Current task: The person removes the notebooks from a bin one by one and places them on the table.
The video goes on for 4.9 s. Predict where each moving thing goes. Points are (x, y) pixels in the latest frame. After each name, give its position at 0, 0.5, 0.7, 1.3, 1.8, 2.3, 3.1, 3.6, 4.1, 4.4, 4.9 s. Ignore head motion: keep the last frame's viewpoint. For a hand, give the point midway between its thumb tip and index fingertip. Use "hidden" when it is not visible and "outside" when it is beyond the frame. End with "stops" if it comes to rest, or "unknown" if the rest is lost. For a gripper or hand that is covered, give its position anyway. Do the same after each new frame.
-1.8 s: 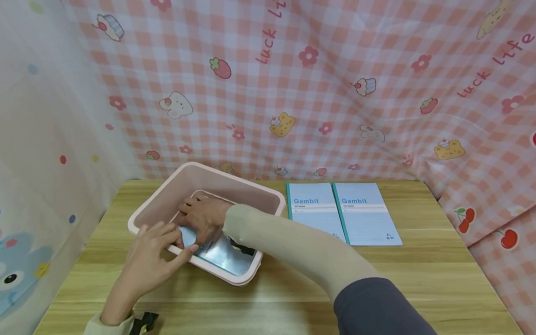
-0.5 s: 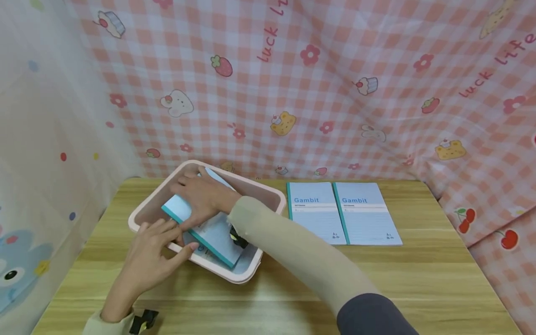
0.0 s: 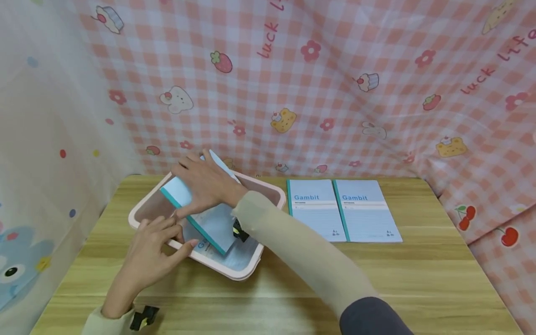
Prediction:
light blue Gambit notebook: (207, 205) (207, 198) (208, 193) (219, 189) (252, 185) (309, 177) (380, 187) (415, 196) (427, 208) (428, 210) (421, 214)
right hand: (177, 194) (177, 183) (179, 175) (184, 168) (221, 155) (280, 146) (352, 158) (384, 166) (394, 171) (392, 176) (381, 186)

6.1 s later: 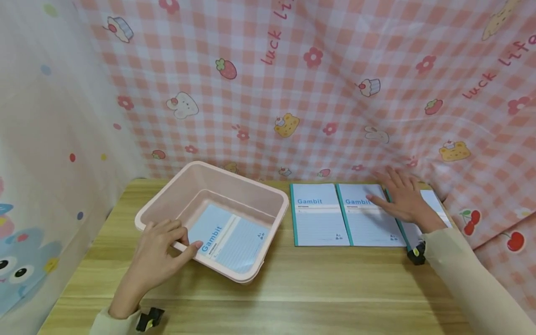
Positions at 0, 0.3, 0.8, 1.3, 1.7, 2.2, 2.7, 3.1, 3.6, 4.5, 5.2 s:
right hand: (366, 184) (356, 183) (337, 181) (315, 178) (295, 177) (269, 174) (240, 170) (217, 168) (194, 174) (186, 200) (188, 222)

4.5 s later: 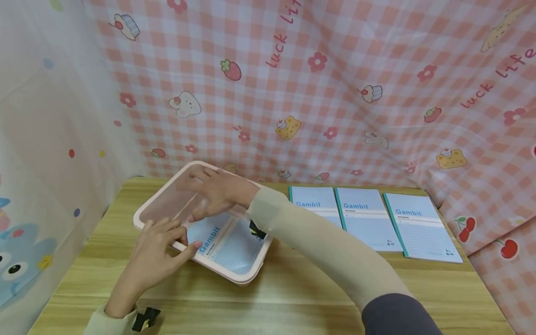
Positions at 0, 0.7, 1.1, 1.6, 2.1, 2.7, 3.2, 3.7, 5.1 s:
light blue Gambit notebook: (225, 239) (225, 239) (225, 239) (225, 239) (225, 239) (224, 239) (223, 234) (221, 228) (214, 200)
right hand: (186, 200) (187, 222) (191, 231) (196, 238) (194, 237) (188, 236) (188, 234) (187, 225) (178, 191)

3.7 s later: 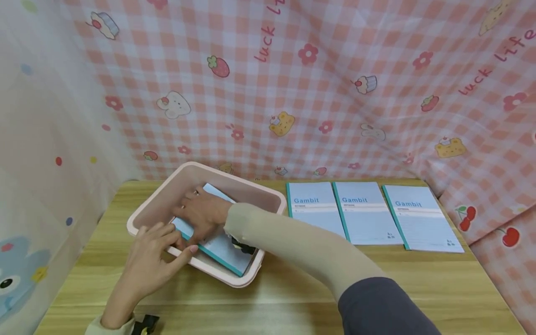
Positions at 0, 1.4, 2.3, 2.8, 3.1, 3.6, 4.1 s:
light blue Gambit notebook: (214, 232) (203, 205) (219, 184) (248, 183) (265, 182) (305, 190) (336, 220)
right hand: (183, 228) (171, 194) (185, 161) (217, 152) (242, 144) (279, 149) (302, 183)

